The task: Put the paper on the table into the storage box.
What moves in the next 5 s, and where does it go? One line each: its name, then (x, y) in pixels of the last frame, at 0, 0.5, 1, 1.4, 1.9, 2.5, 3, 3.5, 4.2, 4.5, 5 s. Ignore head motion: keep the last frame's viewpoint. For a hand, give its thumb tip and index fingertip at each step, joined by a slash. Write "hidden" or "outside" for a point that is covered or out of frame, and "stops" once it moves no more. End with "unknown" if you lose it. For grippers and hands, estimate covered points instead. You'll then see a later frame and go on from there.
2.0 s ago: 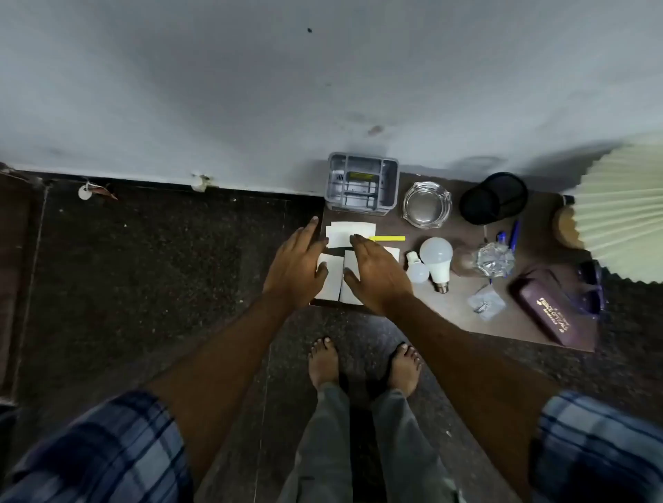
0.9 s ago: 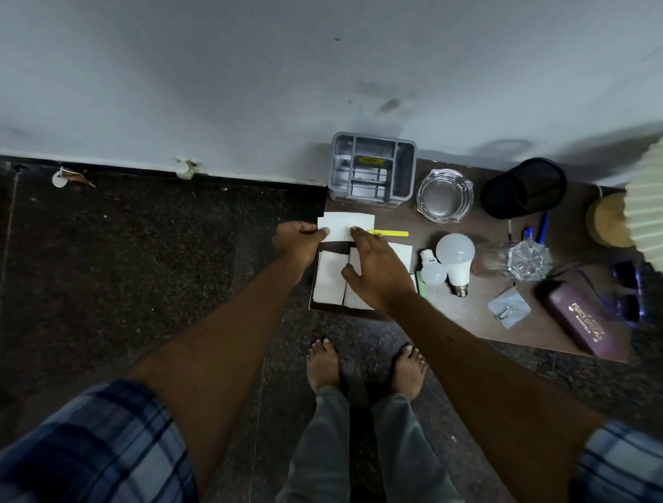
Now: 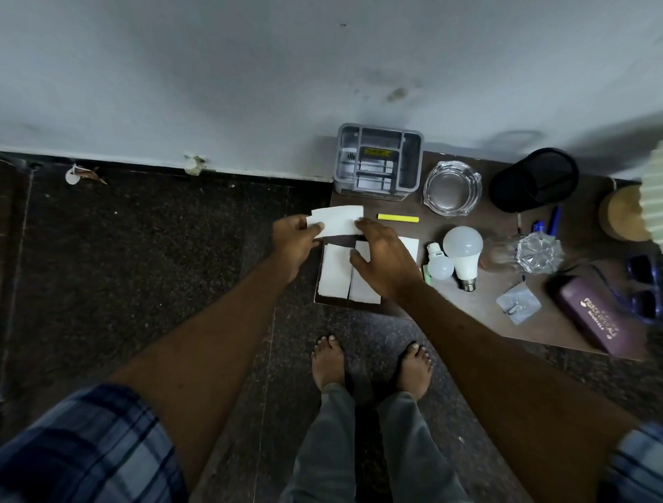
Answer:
folded white paper: (337, 221) (350, 216) (401, 115) (390, 122) (382, 133) (373, 131) (379, 132) stops
folded white paper: (335, 271) (335, 271) (335, 271) (335, 271) (335, 271) (335, 271) (335, 271) (332, 268) (332, 258) (352, 246) (389, 170)
left hand: (322, 228)/(319, 224) (332, 227)/(333, 218) (358, 219)/(358, 206) (336, 247)/(339, 238) (331, 266)/(319, 257) (334, 262)/(321, 260) (328, 261)/(322, 258) (319, 262)/(321, 260) (323, 254)/(320, 249) (343, 244)/(339, 239) (365, 188)/(360, 181)
right hand: (352, 250)/(359, 220) (366, 223)/(367, 212) (429, 107)/(430, 110) (415, 108)/(416, 109) (399, 128)/(400, 122) (384, 141)/(385, 128) (343, 261)/(351, 246) (341, 281)/(346, 259) (334, 256)/(343, 226) (357, 237)/(353, 219) (402, 154)/(399, 146)

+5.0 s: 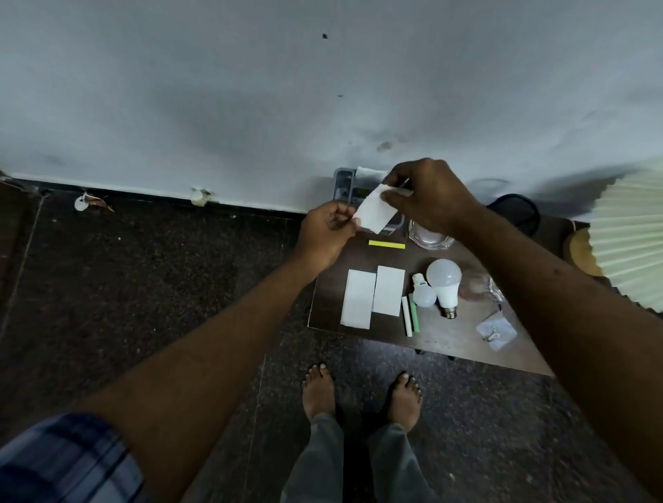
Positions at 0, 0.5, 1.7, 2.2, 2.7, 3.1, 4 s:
folded white paper: (377, 208) (374, 190) (367, 191) (370, 196) stops
folded white paper: (358, 299) (358, 299) (358, 299) (358, 299) (355, 302) (352, 299) (316, 286)
left hand: (356, 223)/(352, 217) (332, 255)/(331, 250) (328, 290)/(326, 286) (333, 292)/(332, 289) (329, 296)/(329, 290) (319, 291)/(320, 286) (314, 284)/(313, 281)
right hand: (387, 196)/(385, 189) (385, 181)/(382, 178) (380, 189)/(375, 174) (378, 222)/(378, 207) (357, 302)/(361, 276) (361, 313)/(359, 288) (324, 303)/(322, 276)

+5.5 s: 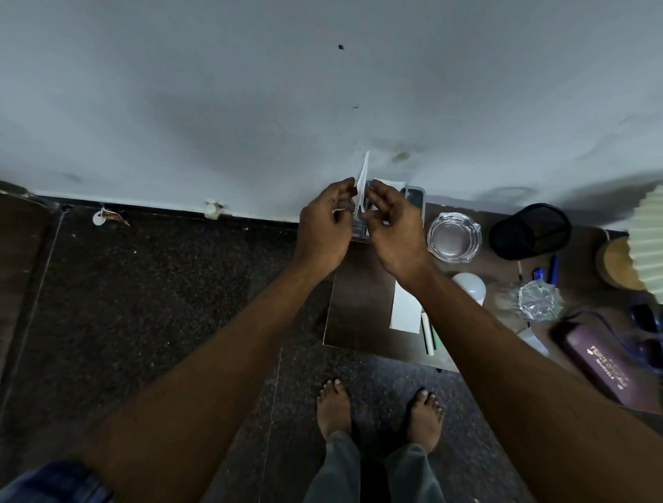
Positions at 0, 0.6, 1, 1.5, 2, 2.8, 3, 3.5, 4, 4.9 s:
folded white paper: (363, 178) (357, 189) (349, 202) (354, 209) stops
folded white paper: (405, 309) (405, 309) (405, 309) (405, 309) (413, 306) (351, 295) (339, 290) (336, 293) (364, 293) (427, 245)
left hand: (343, 212)/(351, 181) (340, 217)/(352, 189) (338, 226)/(343, 201) (336, 259)/(337, 241) (387, 315)/(390, 302) (334, 301)/(331, 292) (330, 297)/(332, 293) (330, 292)/(330, 291) (356, 291)/(356, 289) (403, 241)/(406, 241)
right hand: (374, 221)/(376, 187) (358, 234)/(363, 196) (353, 228)/(351, 198) (369, 258)/(369, 240) (392, 329)/(402, 294) (340, 329)/(349, 285) (332, 326)/(337, 282) (342, 307)/(338, 277) (366, 285)/(366, 277) (438, 236)/(445, 245)

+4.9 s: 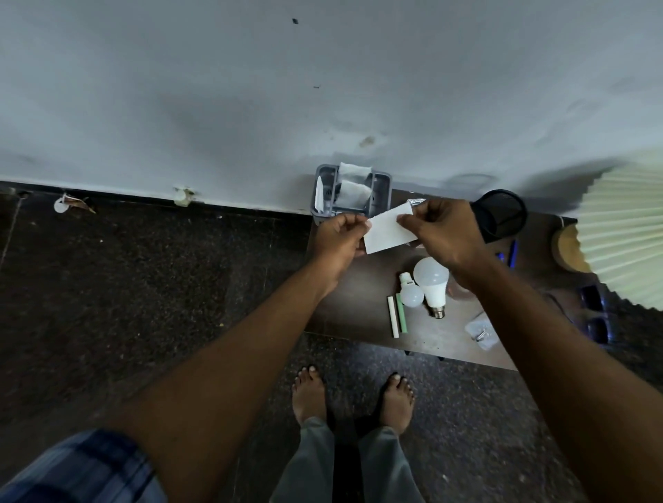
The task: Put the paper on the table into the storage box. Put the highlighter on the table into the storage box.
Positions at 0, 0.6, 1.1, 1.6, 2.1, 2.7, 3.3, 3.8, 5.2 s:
folded white paper: (390, 228) (394, 194) (379, 201) (384, 196) stops
yellow chalk-like stick: (372, 242) (372, 242) (372, 242) (372, 242) (372, 242) (369, 245) (353, 237) (353, 203) (337, 210)
left hand: (369, 225)/(371, 225) (354, 236)/(358, 232) (339, 262)/(344, 255) (341, 266)/(347, 259) (355, 255)/(345, 240) (347, 250)/(346, 238) (337, 244)/(336, 236) (334, 242)/(331, 233) (342, 284)/(346, 274)
right hand: (401, 219)/(407, 228) (406, 178)/(409, 189) (385, 183)/(389, 189) (397, 211)/(396, 223) (373, 257)/(380, 250) (382, 257)/(383, 242) (366, 240)/(366, 225) (365, 200)/(360, 190) (357, 221)/(356, 217)

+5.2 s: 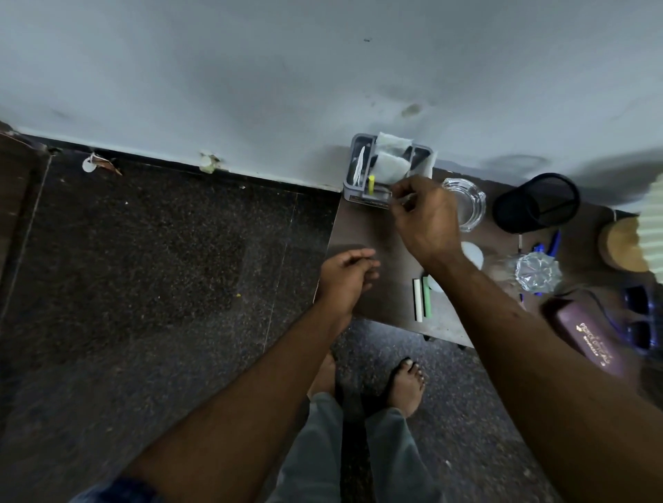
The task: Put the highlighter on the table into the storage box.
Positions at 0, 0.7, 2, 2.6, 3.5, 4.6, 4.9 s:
white chalk-like stick: (417, 300) (417, 300) (418, 303) (406, 235) (388, 188) (375, 185) (375, 185)
left hand: (370, 263)/(375, 252) (402, 286)/(403, 275) (414, 291)/(416, 285) (388, 228)/(387, 223) (367, 238)/(371, 231) (383, 255)/(391, 248) (401, 278)/(410, 270)
right hand: (393, 197)/(392, 193) (432, 270)/(432, 265) (419, 319)/(425, 322) (425, 248)/(430, 248) (400, 182)/(399, 175) (405, 223)/(405, 223) (413, 279)/(415, 278)

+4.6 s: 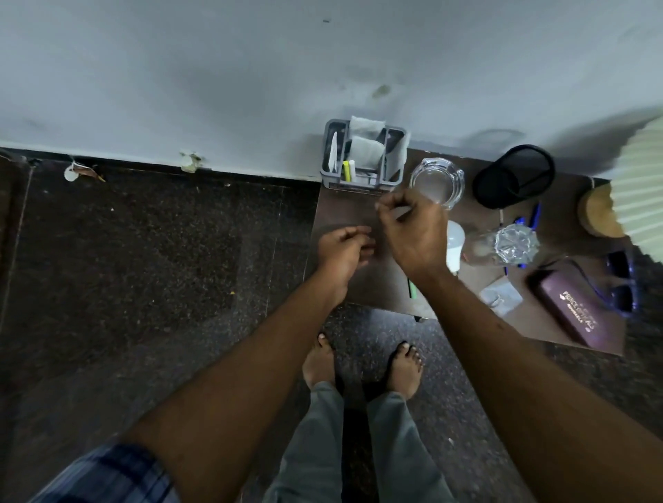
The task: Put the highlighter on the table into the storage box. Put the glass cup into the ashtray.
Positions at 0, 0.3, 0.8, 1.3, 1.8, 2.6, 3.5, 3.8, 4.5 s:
green chalk-like stick: (412, 289) (413, 285) (414, 278) (410, 279) (399, 251) (376, 169) (372, 173) stops
left hand: (366, 239)/(372, 232) (385, 261)/(393, 252) (401, 268)/(404, 255) (402, 270)/(405, 260) (380, 238)/(383, 233) (363, 202)/(363, 193) (354, 228)/(357, 222) (369, 233)/(371, 225) (395, 263)/(400, 255)
right hand: (382, 205)/(382, 205) (395, 260)/(397, 259) (413, 296)/(421, 294) (413, 300)/(415, 298) (415, 272)/(417, 266) (389, 159)/(389, 150) (390, 180)/(388, 179) (398, 201)/(399, 199) (437, 252)/(437, 256)

